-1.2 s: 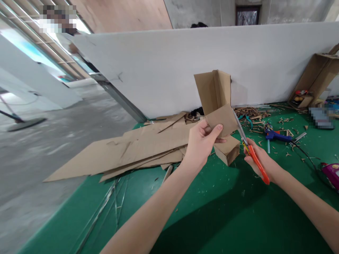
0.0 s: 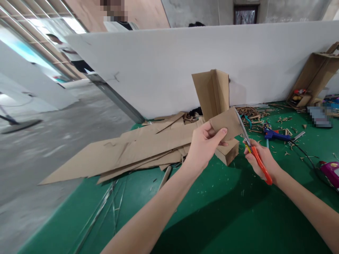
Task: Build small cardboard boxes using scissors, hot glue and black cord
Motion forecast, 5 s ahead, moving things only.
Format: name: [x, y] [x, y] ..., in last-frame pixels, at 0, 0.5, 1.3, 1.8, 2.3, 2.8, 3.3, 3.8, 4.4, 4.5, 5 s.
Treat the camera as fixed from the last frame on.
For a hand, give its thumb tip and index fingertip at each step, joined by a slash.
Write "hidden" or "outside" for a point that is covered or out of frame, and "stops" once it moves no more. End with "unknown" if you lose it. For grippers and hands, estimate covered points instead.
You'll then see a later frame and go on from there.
small flat cardboard square: [227, 123] [230, 125] [231, 126] [231, 126] [232, 120] [227, 119] [229, 122] [234, 127] [242, 134] [247, 131] [259, 129]
scissors with orange and yellow handles: [252, 148] [254, 148] [253, 149] [252, 147] [253, 140] [253, 136] [248, 135] [249, 135] stops
left hand: [229, 128]/[228, 123] [232, 130]/[231, 123] [232, 131]/[232, 124] [233, 130]/[233, 122] [233, 124]/[234, 118] [229, 121]/[227, 116] [229, 125]/[228, 118] [234, 130]/[233, 124] [239, 136]/[240, 132] [239, 137]/[237, 131] [230, 158]/[230, 138]
right hand: [244, 154]/[242, 143] [245, 152]/[243, 143] [244, 153]/[243, 144] [244, 149]/[244, 143] [249, 141]/[249, 143] [246, 141]/[251, 137] [246, 140]/[251, 137] unknown

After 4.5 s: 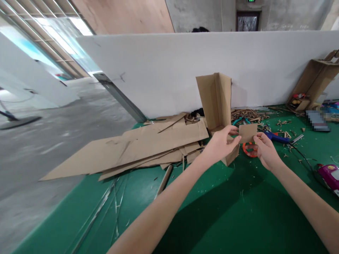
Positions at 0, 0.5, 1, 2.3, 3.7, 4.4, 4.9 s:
small flat cardboard square: [248, 133] [259, 131] [251, 133] [246, 144] [244, 147] [243, 148] [246, 145]
small open cardboard box: [231, 156] [233, 147] [233, 153] [234, 142] [234, 145] [233, 147] [233, 140]
left hand: [240, 138]/[238, 132] [231, 157]/[231, 139] [230, 158]/[233, 137] [236, 154]/[237, 131] [239, 161]/[241, 134] [240, 161]/[242, 136] [230, 150]/[233, 129]
right hand: [252, 136]/[254, 138] [257, 136]/[260, 133] [252, 139]/[257, 133] [249, 144]/[247, 138] [247, 145]/[246, 145] [247, 145]/[244, 145] [251, 143]/[250, 146]

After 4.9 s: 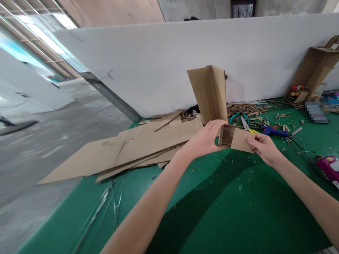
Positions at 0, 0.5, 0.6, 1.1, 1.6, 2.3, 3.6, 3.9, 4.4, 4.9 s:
small flat cardboard square: [243, 140] [234, 171] stops
small open cardboard box: [228, 136] [219, 128] [221, 131] [221, 138] [226, 144] [228, 146] [227, 145] [227, 144] [225, 144] [224, 142]
blue hot glue gun: [273, 131] [267, 129] [269, 130] [277, 120] [241, 153] [241, 154] [241, 154] [241, 153] [242, 152] [243, 150]
left hand: [226, 147]/[228, 125] [220, 140]/[210, 118] [221, 144]/[212, 122] [225, 151]/[214, 132] [228, 155]/[219, 135] [229, 158]/[222, 137] [229, 156]/[221, 137] [228, 156]/[219, 137] [228, 155]/[217, 136] [226, 153]/[217, 136]
right hand: [247, 139]/[246, 141] [271, 131]/[267, 123] [277, 132]/[275, 125] [274, 128]/[279, 116] [244, 159]/[237, 149] [244, 157]/[242, 150] [244, 156]/[245, 152] [244, 156]/[246, 151] [244, 154]/[247, 151] [247, 152]/[249, 150]

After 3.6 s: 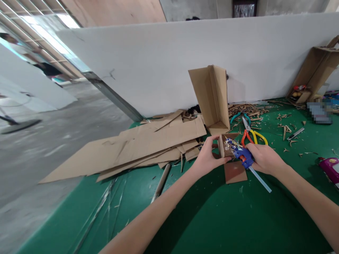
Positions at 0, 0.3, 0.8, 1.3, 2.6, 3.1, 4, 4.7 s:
blue hot glue gun: [243, 155] [243, 154] [243, 153] [244, 151] [247, 146] [247, 147] [246, 148] [244, 151]
left hand: [231, 157]/[222, 138] [229, 157]/[220, 137] [229, 155]/[218, 137] [228, 154]/[218, 136] [226, 151]/[216, 135] [226, 151]/[217, 136] [226, 152]/[217, 135] [227, 155]/[217, 136]
right hand: [245, 157]/[246, 153] [246, 157]/[247, 152] [246, 155]/[249, 152] [248, 153]/[250, 151] [251, 150]/[253, 149] [252, 150]/[253, 149] [250, 152]/[249, 146] [247, 153]/[249, 149]

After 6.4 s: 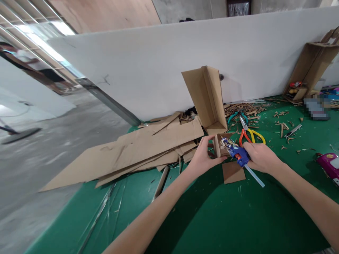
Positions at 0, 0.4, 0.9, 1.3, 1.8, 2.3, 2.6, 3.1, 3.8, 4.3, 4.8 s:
small open cardboard box: [223, 146] [222, 143] [220, 142] [220, 141] [221, 143] [221, 151] stops
blue hot glue gun: [238, 155] [242, 150] [244, 147] [246, 145] [244, 148] [244, 148] [243, 150] [241, 152] [241, 154] stops
left hand: [226, 157]/[217, 138] [223, 154]/[214, 136] [222, 152]/[212, 134] [221, 151]/[212, 135] [222, 153]/[213, 135] [217, 162]/[219, 138] [219, 167]/[220, 140] [221, 168]/[222, 140] [220, 169]/[221, 139] stops
right hand: [242, 156]/[244, 153] [244, 152]/[247, 150] [247, 150]/[250, 148] [249, 148]/[251, 146] [245, 151]/[249, 149] [240, 155]/[239, 153] [235, 157]/[239, 159] [234, 159]/[238, 161] [234, 161]/[236, 164] [234, 162]/[240, 165] [234, 163]/[236, 166]

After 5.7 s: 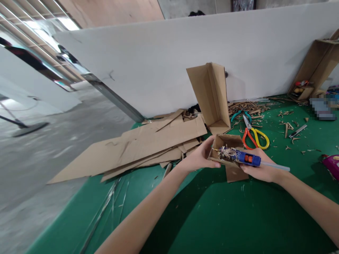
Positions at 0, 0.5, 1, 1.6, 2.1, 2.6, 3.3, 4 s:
small open cardboard box: [225, 152] [225, 153] [225, 154] [225, 154] [224, 154] [224, 154] [226, 153] [212, 128]
right hand: [241, 168]/[237, 166] [243, 170]/[243, 169] [245, 172]/[245, 172] [240, 165]/[239, 166] [240, 162]/[241, 163] [240, 160]/[244, 161] [242, 167]/[243, 169] [238, 162]/[242, 165]

